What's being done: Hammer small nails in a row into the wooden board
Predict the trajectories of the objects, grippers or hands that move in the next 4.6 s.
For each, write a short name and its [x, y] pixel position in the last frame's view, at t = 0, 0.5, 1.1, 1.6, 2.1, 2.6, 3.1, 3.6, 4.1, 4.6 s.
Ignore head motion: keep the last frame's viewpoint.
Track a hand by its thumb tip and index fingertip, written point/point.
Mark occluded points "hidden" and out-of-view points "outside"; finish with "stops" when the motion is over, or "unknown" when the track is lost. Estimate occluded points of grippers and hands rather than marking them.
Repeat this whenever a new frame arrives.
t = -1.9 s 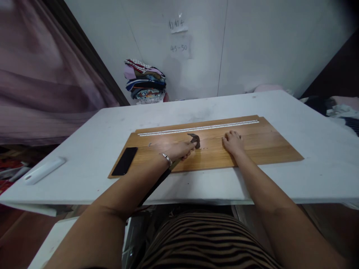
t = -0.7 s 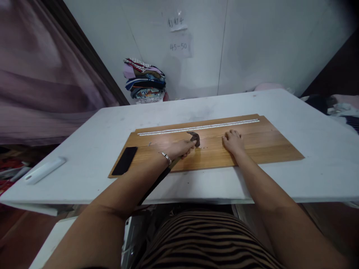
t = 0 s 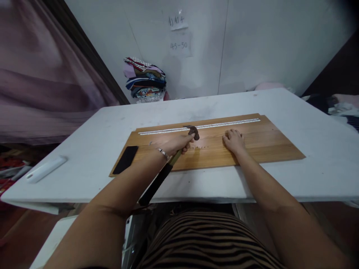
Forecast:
claw hammer with yellow and black handle: [173, 160] [190, 156] [223, 150] [228, 148] stops
small metal nail: hidden hidden hidden hidden hidden [152, 144] [152, 143] [193, 140] [195, 143] [201, 143]
left hand: [194, 133]/[193, 142] [199, 122]/[200, 135] [199, 140]/[199, 142] [152, 145]/[152, 145] [152, 146]/[151, 147] [151, 143]/[151, 145] [151, 143]/[153, 142] [192, 141]/[193, 140] [194, 143]/[195, 145] [199, 144]/[201, 144]
right hand: [225, 136]/[224, 135] [201, 142]/[200, 138] [208, 140]/[209, 136] [214, 141]/[218, 140] [215, 139]/[218, 139] [215, 138]/[219, 139] stops

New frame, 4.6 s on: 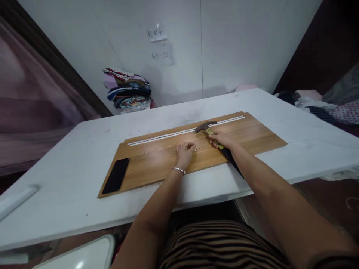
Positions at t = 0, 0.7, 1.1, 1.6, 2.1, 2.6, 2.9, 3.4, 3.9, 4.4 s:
claw hammer with yellow and black handle: [220, 146] [220, 146] [221, 146] [221, 146] [220, 146] [221, 147] [221, 147] [222, 148] [231, 156] [230, 157]
right hand: [208, 137]/[210, 138] [206, 137]/[210, 138] [206, 136]/[210, 138] [206, 136]/[210, 137] [207, 137]/[210, 137] [207, 137]/[210, 138] [206, 136]/[210, 137] [207, 139]/[210, 138] [217, 149]/[212, 140] [217, 154]/[209, 145]

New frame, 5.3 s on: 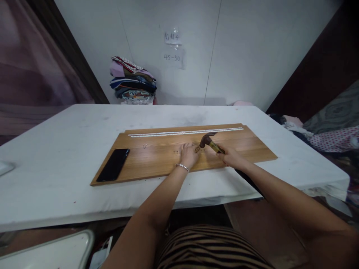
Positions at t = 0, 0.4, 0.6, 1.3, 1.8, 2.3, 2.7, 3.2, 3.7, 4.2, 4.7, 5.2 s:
left hand: [199, 150]/[200, 150] [178, 146]/[179, 144] [169, 148]/[170, 149] stops

